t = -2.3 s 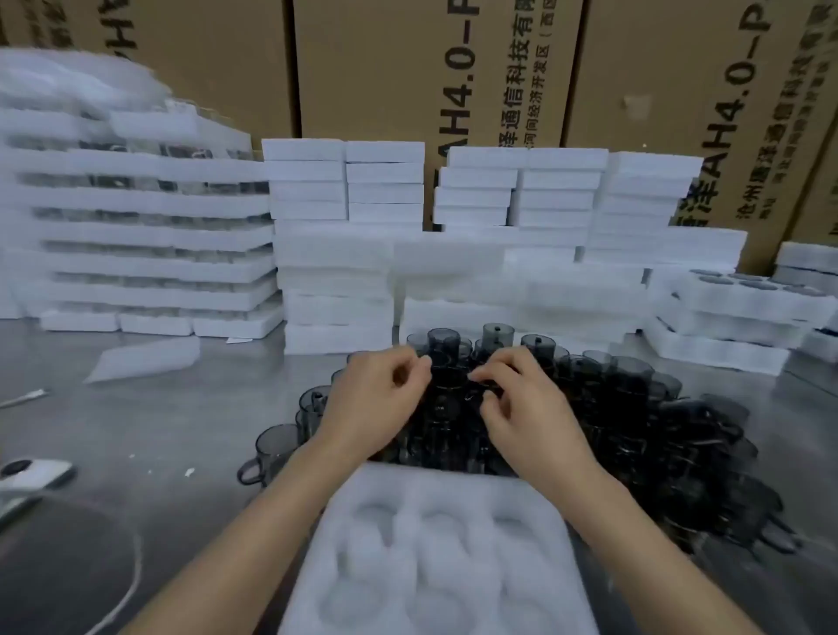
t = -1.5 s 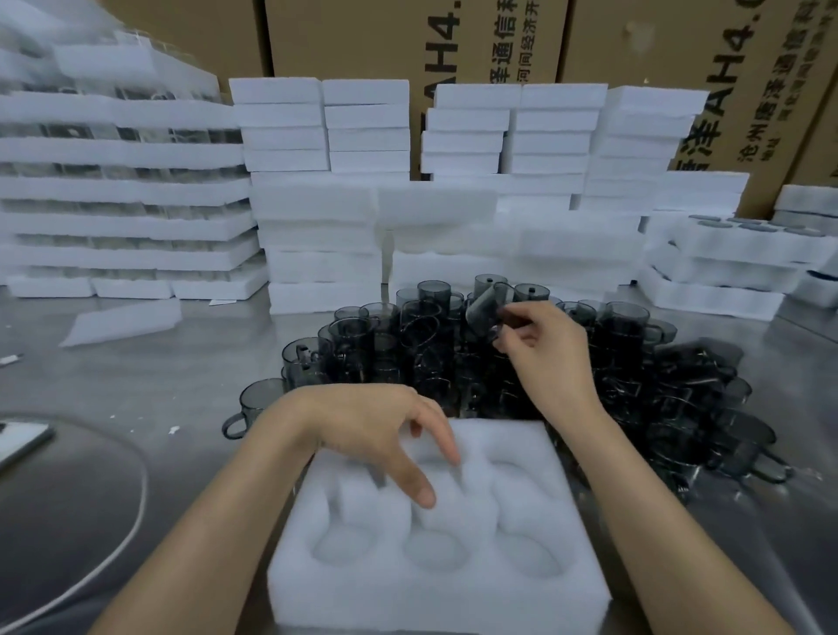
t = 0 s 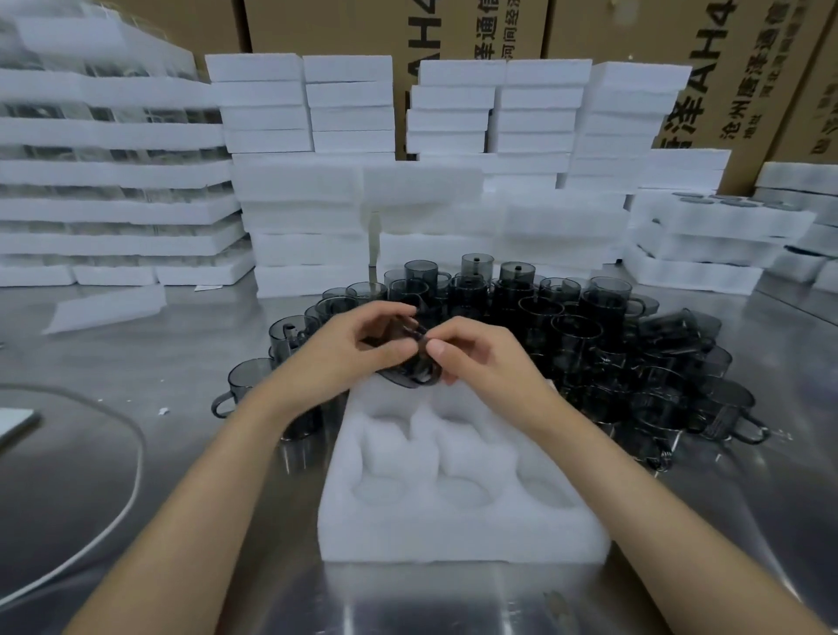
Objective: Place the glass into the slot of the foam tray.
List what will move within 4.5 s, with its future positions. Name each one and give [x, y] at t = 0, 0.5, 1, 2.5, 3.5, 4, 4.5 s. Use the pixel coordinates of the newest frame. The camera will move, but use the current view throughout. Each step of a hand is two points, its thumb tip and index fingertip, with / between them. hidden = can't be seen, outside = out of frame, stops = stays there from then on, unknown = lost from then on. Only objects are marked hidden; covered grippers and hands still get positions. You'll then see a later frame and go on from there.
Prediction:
smoky glass mug: [406, 354] [388, 380] [385, 403] [393, 404] stops
smoky glass mug: hidden hidden hidden [464, 349] [463, 395] [457, 404] [456, 405]
left hand: [423, 341]/[423, 311] [394, 418]/[420, 339] [410, 400]/[432, 383] [414, 349]/[427, 353] [429, 374]/[438, 384] [432, 387]/[433, 409] [433, 384]/[423, 419]
right hand: [426, 347]/[419, 350] [405, 400]/[398, 389] [398, 419]/[393, 416] [466, 323]/[472, 340] [435, 412]/[432, 367] [434, 424]/[428, 398] [546, 319]/[536, 297]

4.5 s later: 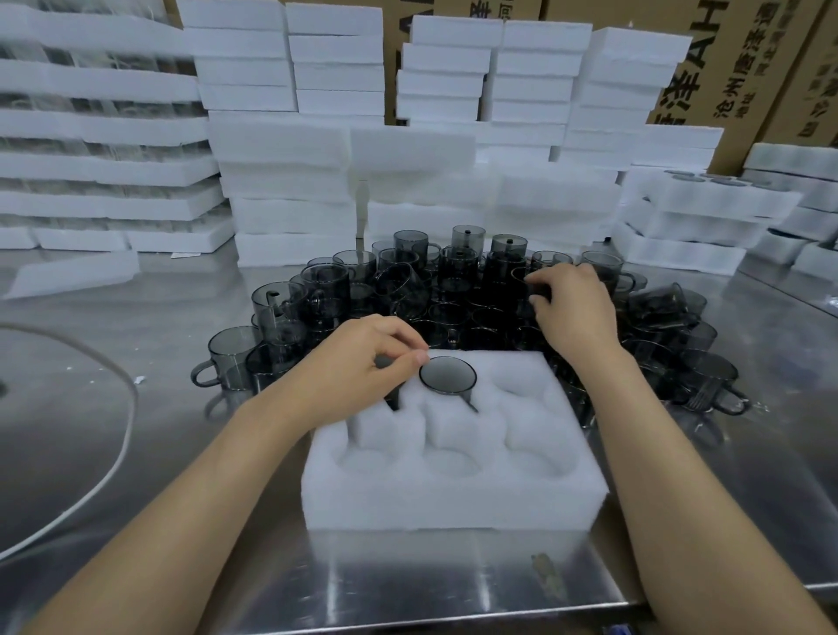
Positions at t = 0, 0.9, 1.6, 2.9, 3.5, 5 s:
smoky glass mug: [534, 291] [522, 340] [522, 370] hidden hidden [569, 371]
smoky glass mug: [274, 305] [274, 305] [274, 305] [281, 307] [330, 331] [372, 427]
left hand: [424, 354]/[413, 389] [423, 352]/[420, 384] [422, 350]/[425, 378] [323, 311]/[270, 265] [380, 382]/[295, 241] [395, 427]/[357, 387]
right hand: [538, 292]/[529, 269] [504, 321]/[505, 304] [492, 336]/[477, 317] [469, 348]/[448, 321] [440, 384]/[432, 292] [362, 416]/[374, 389]

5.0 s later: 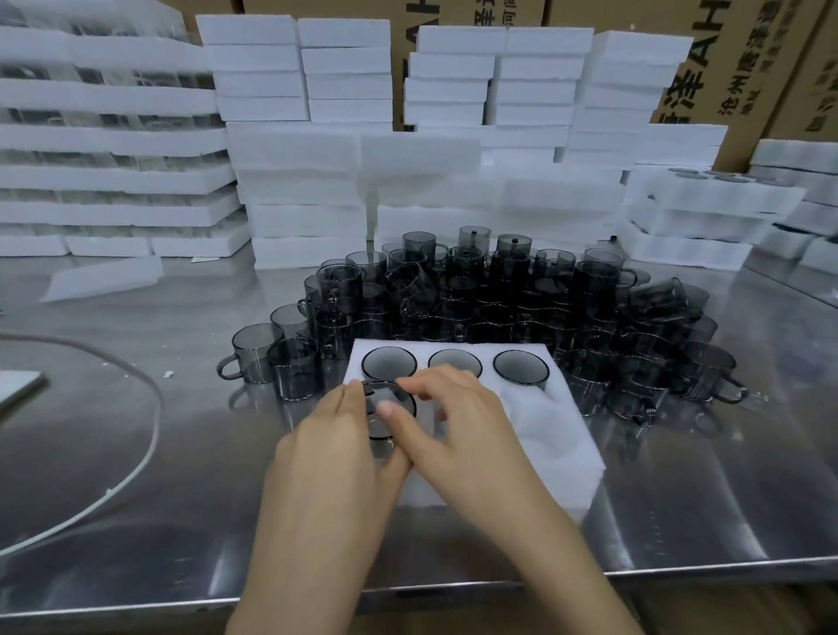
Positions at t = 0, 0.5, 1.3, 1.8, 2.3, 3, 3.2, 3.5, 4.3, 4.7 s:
white six-slot foam tray: [478, 426] [478, 426] [498, 419] [523, 415] stops
smoky glass mug: [385, 411] [379, 423] [453, 407] stops
smoky glass mug: [638, 389] [638, 389] [650, 393] [669, 388] [665, 374] [520, 358] [529, 385] [531, 397] [527, 409] [527, 409]
smoky glass mug: hidden hidden hidden hidden hidden hidden hidden [666, 359] [666, 359] [694, 372]
left hand: [406, 411]/[371, 376] [427, 479]/[385, 404] [437, 480]/[406, 391] [477, 467]/[430, 393] [493, 389]/[414, 391] [458, 397]/[420, 388] [460, 379]/[415, 382] [489, 343]/[427, 381] [507, 368]/[484, 387] [506, 367]/[480, 386]
right hand: [376, 400]/[386, 378] [391, 391]/[392, 402] [622, 401]/[615, 368] [646, 393]/[632, 369] [632, 380]/[633, 371] [541, 361]/[553, 369] [528, 395]/[560, 392] [512, 428]/[558, 423] [659, 347]/[653, 328] [674, 369]/[677, 363]

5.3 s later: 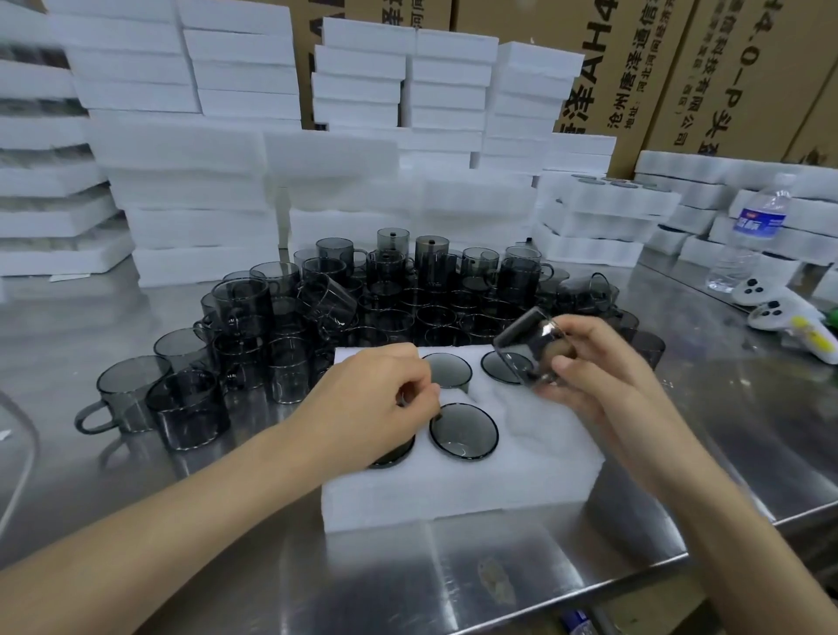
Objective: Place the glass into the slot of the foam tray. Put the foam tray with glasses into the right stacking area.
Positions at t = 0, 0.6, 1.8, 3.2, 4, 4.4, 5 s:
white six-slot foam tray: [458, 436] [458, 436] [458, 436] [449, 443] [631, 246] [597, 265] [570, 269]
smoky glass mug: [530, 347] [553, 386] [546, 414] [542, 424] hidden hidden hidden
left hand: [437, 384]/[412, 409] [437, 384]/[411, 409] [437, 384]/[409, 410] [363, 323]/[370, 357] [444, 406]/[459, 355] [470, 373]/[465, 357] [439, 444]/[458, 380]
right hand: [547, 357]/[536, 340] [545, 434]/[527, 359] [541, 436]/[509, 383] [517, 484]/[509, 447] [654, 256]/[664, 238] [627, 278]/[639, 262] [595, 286]/[585, 268]

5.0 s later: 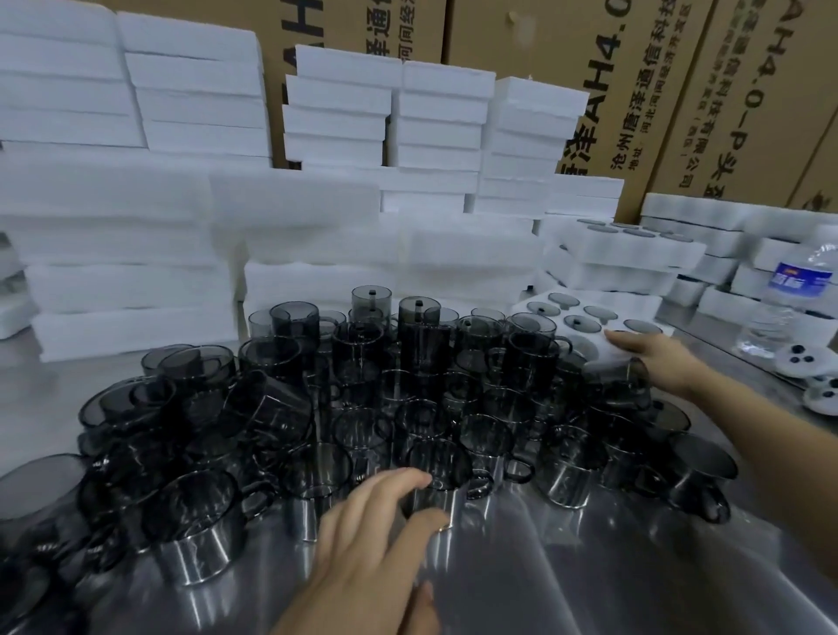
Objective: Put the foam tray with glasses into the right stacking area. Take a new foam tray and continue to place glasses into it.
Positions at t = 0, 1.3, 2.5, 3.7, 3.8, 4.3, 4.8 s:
white six-slot foam tray: [583, 330] [620, 357] stops
white six-slot foam tray: hidden [419, 210] outside [436, 611] stops
smoky glass mug: [268, 412] [268, 412] [268, 412] [268, 412] [252, 387] [319, 385] [350, 404]
left hand: outside/[453, 536] [420, 551]/[457, 485] [267, 529]/[298, 528] [276, 503]/[290, 499] [276, 503]/[290, 498] [267, 502]/[284, 497] [265, 513]/[290, 492]
right hand: [621, 359]/[606, 335] [403, 256]/[401, 169] outside [271, 392]/[243, 346] [274, 389]/[265, 363] [342, 390]/[359, 402] [356, 397]/[383, 357]

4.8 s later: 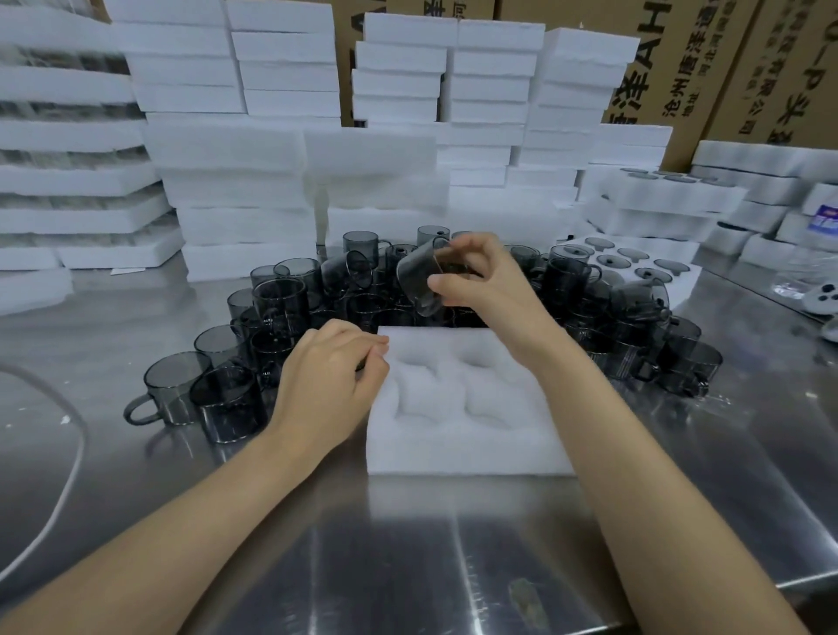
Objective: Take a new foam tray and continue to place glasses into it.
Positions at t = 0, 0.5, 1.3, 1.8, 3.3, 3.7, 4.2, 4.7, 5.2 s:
smoky glass mug: [429, 275] [416, 335] [421, 342] [418, 352] stops
smoky glass mug: [280, 305] [280, 305] [284, 289] [388, 322] [483, 340] [476, 346] stops
smoky glass mug: [299, 276] [299, 276] [299, 276] [299, 276] [299, 276] [299, 276] [299, 281] [312, 286] [433, 281]
left hand: [376, 344]/[383, 348] [376, 345]/[387, 347] [290, 307]/[272, 303] [401, 316]/[398, 303] [382, 346]/[406, 338] [363, 345]/[385, 329] [294, 307]/[291, 271] [309, 305]/[298, 294] [426, 303]/[413, 268]
right hand: [429, 281]/[447, 256] [416, 349]/[402, 296] [417, 360]/[409, 313] [405, 364]/[400, 336] [459, 330]/[448, 289] [455, 354]/[446, 326] [440, 353]/[449, 317] [443, 351]/[446, 317] [440, 332]/[458, 244]

